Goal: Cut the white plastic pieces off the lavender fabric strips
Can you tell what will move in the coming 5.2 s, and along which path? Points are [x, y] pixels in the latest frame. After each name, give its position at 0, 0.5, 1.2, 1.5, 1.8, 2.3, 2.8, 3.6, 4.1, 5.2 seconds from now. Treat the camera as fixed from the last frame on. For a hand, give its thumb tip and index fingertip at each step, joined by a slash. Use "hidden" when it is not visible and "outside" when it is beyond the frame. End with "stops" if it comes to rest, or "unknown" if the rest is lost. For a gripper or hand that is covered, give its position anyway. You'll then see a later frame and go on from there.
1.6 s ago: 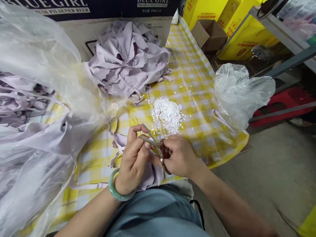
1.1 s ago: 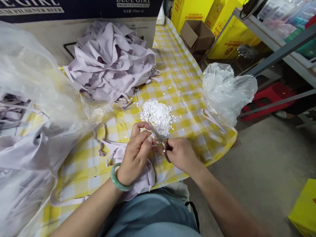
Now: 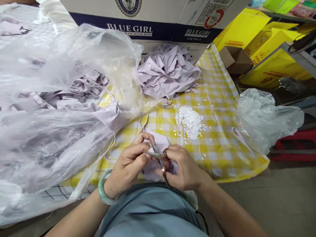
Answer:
metal scissors with copper handles: [160, 156] [165, 159] [170, 157] [172, 156] [172, 155] [173, 155] [175, 155] [172, 143] [198, 33] [171, 130]
lavender fabric piece with straps: [154, 158] [159, 160] [162, 159] [164, 159] [165, 160] [166, 160] [166, 159] [154, 149] [168, 55] hidden
left hand: [151, 152]/[153, 164] [158, 156]/[163, 168] [165, 154]/[167, 165] [167, 152]/[170, 164] [168, 153]/[170, 164] [170, 153]/[172, 165] [175, 151]/[176, 164] [144, 148]/[152, 148] [169, 47]/[162, 35] [124, 135]/[130, 144]
right hand: [155, 173]/[171, 170] [154, 183]/[177, 171] [162, 170]/[182, 167] [164, 166]/[183, 166] [163, 170]/[183, 165] [166, 166]/[185, 165] [167, 162]/[184, 165] [165, 149]/[165, 145] [180, 46]/[182, 54] [149, 139]/[154, 130]

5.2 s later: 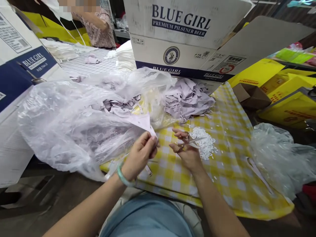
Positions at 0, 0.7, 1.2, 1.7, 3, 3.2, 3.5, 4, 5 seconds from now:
metal scissors with copper handles: [188, 142] [167, 144] [205, 151] [181, 161] [191, 164] [191, 165] [191, 165] [201, 169] [176, 134]
lavender fabric piece with straps: [141, 123] [144, 128] [155, 130] [167, 134] [170, 141] [170, 142] [171, 142] [173, 145] [166, 150]
left hand: [157, 136]/[157, 144] [176, 168]/[178, 170] [199, 155]/[202, 169] [187, 144]/[194, 155] [188, 153]/[188, 164] [189, 154]/[189, 166] [190, 155]/[189, 166] [201, 155]/[200, 165] [163, 139]/[161, 138]
right hand: [170, 145]/[174, 139] [153, 148]/[161, 149] [183, 147]/[185, 146] [172, 156]/[168, 163] [181, 172]/[196, 178] [180, 173]/[196, 178] [180, 173]/[197, 179] [194, 168]/[204, 181] [170, 136]/[170, 131]

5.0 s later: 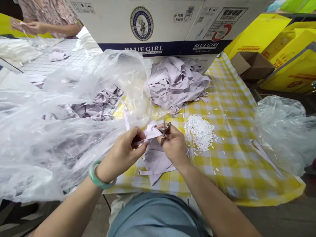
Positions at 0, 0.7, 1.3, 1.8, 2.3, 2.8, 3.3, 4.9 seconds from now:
metal scissors with copper handles: [164, 132] [161, 140] [176, 158] [176, 160] [181, 161] [212, 163] [163, 138] hidden
lavender fabric piece with straps: [156, 153] [150, 157] [149, 145] [152, 144] [154, 144] [158, 147] [153, 138] hidden
left hand: [147, 143]/[145, 142] [148, 155]/[153, 159] [166, 150]/[169, 163] [169, 153]/[171, 164] [176, 155]/[180, 163] [188, 161]/[187, 170] [150, 131]/[157, 129] [115, 98]/[115, 100]
right hand: [156, 135]/[156, 129] [145, 146]/[150, 145] [164, 172]/[180, 170] [166, 172]/[183, 172] [173, 170]/[190, 175] [197, 163]/[204, 164] [156, 139]/[157, 134] unknown

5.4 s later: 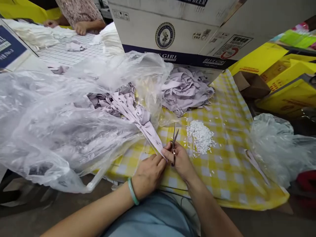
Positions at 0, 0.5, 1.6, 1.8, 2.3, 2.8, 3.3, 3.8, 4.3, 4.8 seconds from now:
metal scissors with copper handles: [173, 143] [169, 143] [200, 143] [188, 142] [176, 142] [179, 147] [183, 161] [185, 161] [190, 164] [210, 165]
lavender fabric piece with straps: [151, 135] [154, 137] [137, 137] [168, 159] [156, 158] [147, 147] [157, 147] [159, 148] [163, 149] [160, 151]
left hand: [163, 166]/[168, 163] [150, 125]/[148, 127] [185, 148]/[182, 151] [176, 143]/[177, 145] [161, 136]/[164, 141] [167, 141]/[168, 149] [179, 148]/[182, 157] [181, 152]/[186, 159] [189, 154]/[193, 162] [193, 166]/[200, 169]
right hand: [159, 151]/[166, 148] [158, 150]/[164, 147] [176, 145]/[186, 141] [172, 148]/[180, 147] [157, 147]/[159, 145] [166, 157]/[173, 153] [174, 169]/[188, 173] [175, 168]/[189, 173] [185, 167]/[195, 176] [188, 166]/[192, 165]

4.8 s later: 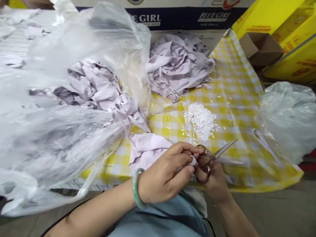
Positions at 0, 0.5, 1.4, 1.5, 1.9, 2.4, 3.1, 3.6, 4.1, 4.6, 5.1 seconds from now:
metal scissors with copper handles: [212, 159] [160, 153] [172, 138] [167, 141] [177, 147] [178, 149] [188, 154] [179, 167] hidden outside [174, 99]
lavender fabric piece with straps: [148, 151] [150, 159] [154, 165] [155, 168] [162, 161] [161, 157] [159, 151] [156, 162] [169, 172] [180, 14] hidden
left hand: [191, 165]/[200, 168] [137, 150]/[140, 152] [156, 135]/[160, 145] [157, 131]/[161, 142] [168, 137]/[171, 150] [171, 142]/[177, 151] [184, 144]/[188, 154] [137, 169]/[145, 171] [163, 169]/[171, 146] outside/[169, 9] [114, 96]/[105, 100]
right hand: [185, 163]/[192, 160] [161, 153]/[161, 152] [155, 141]/[158, 141] [153, 145]/[156, 143] [166, 162]/[182, 159] [168, 162]/[185, 161] [183, 159]/[193, 165] [181, 168]/[180, 163] [180, 178]/[203, 172] [210, 10]/[216, 7] [162, 109]/[172, 107]

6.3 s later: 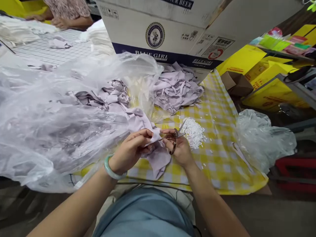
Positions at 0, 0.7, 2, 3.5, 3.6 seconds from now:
metal scissors with copper handles: [177, 134] [169, 97] [175, 152] [186, 127] [166, 118]
lavender fabric piece with straps: [156, 148] [152, 140] [155, 133] hidden [155, 143]
left hand: [152, 141]/[152, 141] [143, 139]/[151, 146] [171, 143]/[173, 155] unknown
right hand: [162, 139]/[163, 133] [154, 107]/[160, 109] [164, 163]/[179, 163] [171, 133]/[170, 128] [151, 125]/[151, 123]

